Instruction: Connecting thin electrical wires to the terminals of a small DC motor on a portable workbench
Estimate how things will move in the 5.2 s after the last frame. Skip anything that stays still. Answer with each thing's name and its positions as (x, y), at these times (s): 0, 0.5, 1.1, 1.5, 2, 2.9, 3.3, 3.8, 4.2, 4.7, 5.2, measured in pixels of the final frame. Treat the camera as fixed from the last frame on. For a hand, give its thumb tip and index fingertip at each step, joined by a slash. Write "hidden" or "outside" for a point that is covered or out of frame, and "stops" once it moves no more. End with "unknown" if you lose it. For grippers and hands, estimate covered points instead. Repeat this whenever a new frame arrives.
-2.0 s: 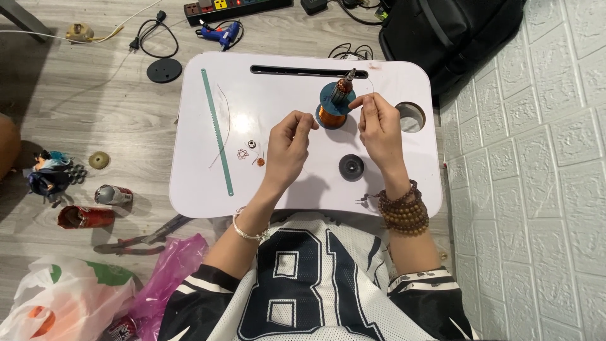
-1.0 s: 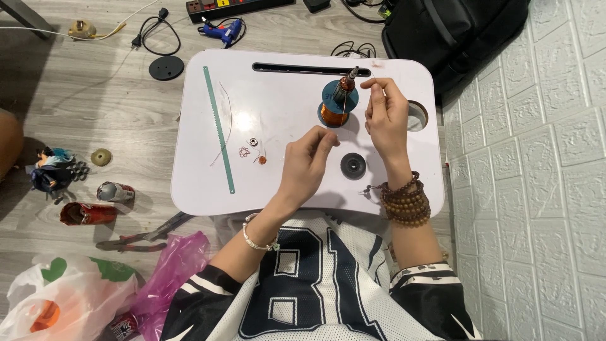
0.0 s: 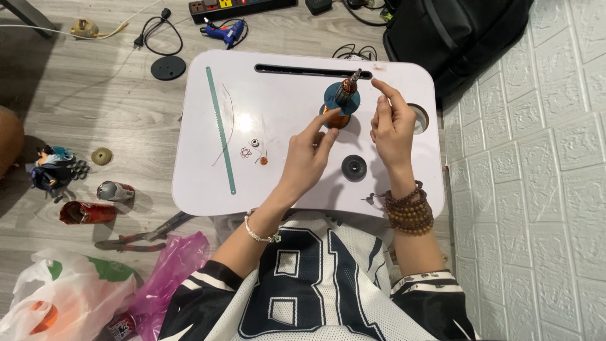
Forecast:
thin copper wire leads: (369, 95) (368, 93) (357, 115) (365, 103) (366, 104) (375, 98) (365, 102) (357, 114) (354, 132) (351, 149) (351, 156)
left hand: (336, 125)/(341, 108) (336, 123)/(343, 105) (356, 143)/(352, 161) (354, 77)/(363, 63) (358, 82)/(361, 71) (352, 79)/(362, 71) (357, 78)/(361, 76) (364, 70)/(362, 64) (338, 171)/(339, 177) (341, 203)/(345, 206) (338, 207)/(343, 208)
right hand: (386, 95)/(373, 81) (385, 108)/(372, 94) (352, 125)/(344, 127) (363, 122)/(353, 133) (372, 121)/(362, 134) (392, 115)/(385, 127) (374, 122)/(366, 131) (352, 136)/(345, 144) (356, 130)/(347, 142) (356, 149)/(342, 150) (358, 184)/(346, 184)

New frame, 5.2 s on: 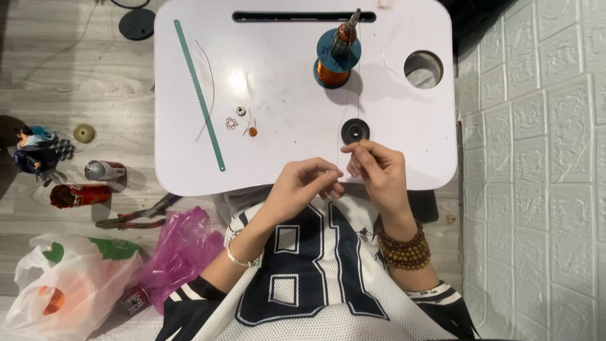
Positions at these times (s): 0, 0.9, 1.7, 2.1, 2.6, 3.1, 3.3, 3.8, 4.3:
thin copper wire leads: (348, 114) (346, 131) (345, 134) (344, 135) (347, 129) (350, 131) stops
left hand: (335, 175)/(342, 176) (333, 180)/(337, 175) (338, 174)/(342, 171) (338, 170)/(342, 168) (335, 173)/(340, 176) (347, 189)/(348, 189) (344, 189)/(345, 186) (334, 192)/(337, 189) (347, 161)/(355, 164)
right hand: (358, 148)/(344, 148) (351, 166)/(345, 177) (347, 173)/(346, 194) (343, 175)/(342, 195) (347, 170)/(342, 185) (349, 171)/(340, 179) (346, 170)/(337, 179) (348, 171)/(340, 182) (346, 176)/(340, 191)

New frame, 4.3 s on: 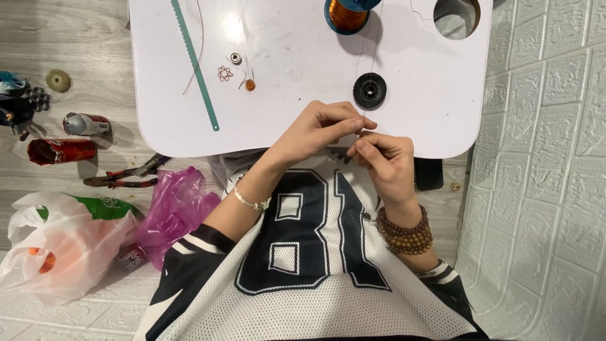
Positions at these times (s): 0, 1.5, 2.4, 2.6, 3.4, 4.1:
thin copper wire leads: (368, 89) (347, 147) (355, 85) (355, 82) (359, 83) (360, 85)
left hand: (361, 122)/(370, 126) (343, 190)/(349, 195) (354, 130)/(360, 132) (355, 125)/(362, 128) (358, 122)/(367, 125) (360, 120)/(367, 125)
right hand: (358, 139)/(350, 155) (344, 209)/(336, 210) (358, 143)/(352, 144) (359, 141)/(355, 139) (358, 152)/(355, 152) (370, 152)/(359, 150)

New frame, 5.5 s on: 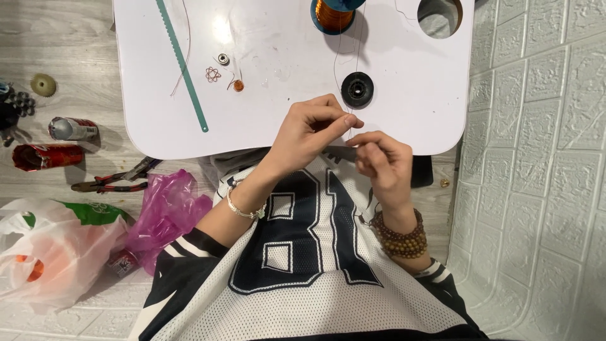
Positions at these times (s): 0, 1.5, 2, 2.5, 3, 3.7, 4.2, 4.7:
thin copper wire leads: (351, 83) (365, 67) (362, 68) (364, 67) (369, 65) stops
left hand: (352, 119)/(359, 125) outside outside outside outside outside outside (366, 22)/(379, 25)
right hand: (368, 143)/(350, 143) (357, 142)/(347, 153) (352, 145)/(345, 155) (356, 146)/(350, 157) (363, 150)/(360, 161) (367, 145)/(364, 160) stops

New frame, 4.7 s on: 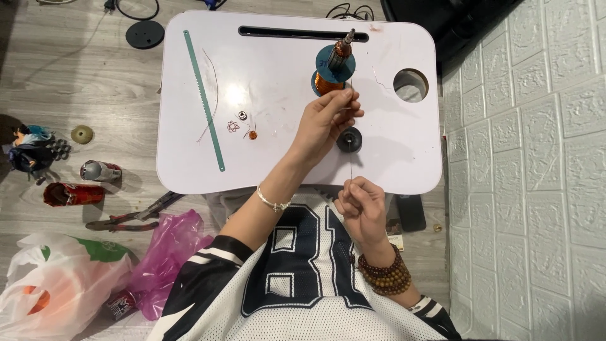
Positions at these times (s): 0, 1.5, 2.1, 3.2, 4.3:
thin copper wire leads: (351, 119) (349, 120) (349, 110) (351, 113) (347, 90)
left hand: (346, 92)/(356, 95) (347, 160)/(353, 164) (346, 164)/(351, 171) (347, 169)/(352, 172) (340, 88)/(339, 23)
right hand: (352, 184)/(347, 197) (356, 188)/(339, 191) (381, 134)/(367, 139) (349, 36)/(348, 38) (350, 36)/(348, 38)

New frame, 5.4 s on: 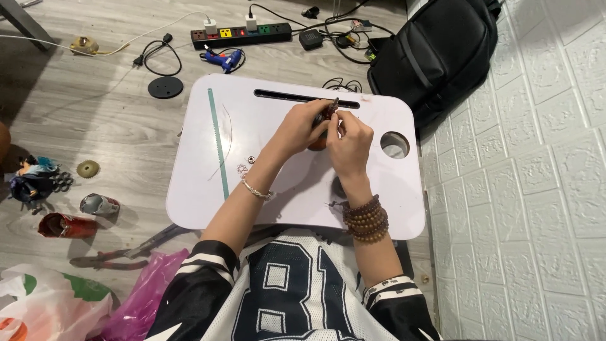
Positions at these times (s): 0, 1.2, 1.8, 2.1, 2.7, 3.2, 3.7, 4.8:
thin copper wire leads: (334, 142) (334, 151) (332, 154) (333, 160) (330, 161) (329, 163) (335, 152) (331, 148)
left hand: (330, 123)/(336, 104) (334, 112)/(335, 95) (333, 106)/(332, 95) (327, 117)/(321, 77) (330, 158)/(340, 159) (327, 167)/(337, 170) (336, 182)/(342, 186) (331, 196)/(335, 211)
right hand: (336, 113)/(330, 118) (337, 200)/(330, 202) (333, 217)/(327, 220) (333, 222)/(328, 226) (326, 222)/(319, 226) (325, 225)/(319, 226) (345, 214)/(332, 216) (336, 143)/(326, 150)

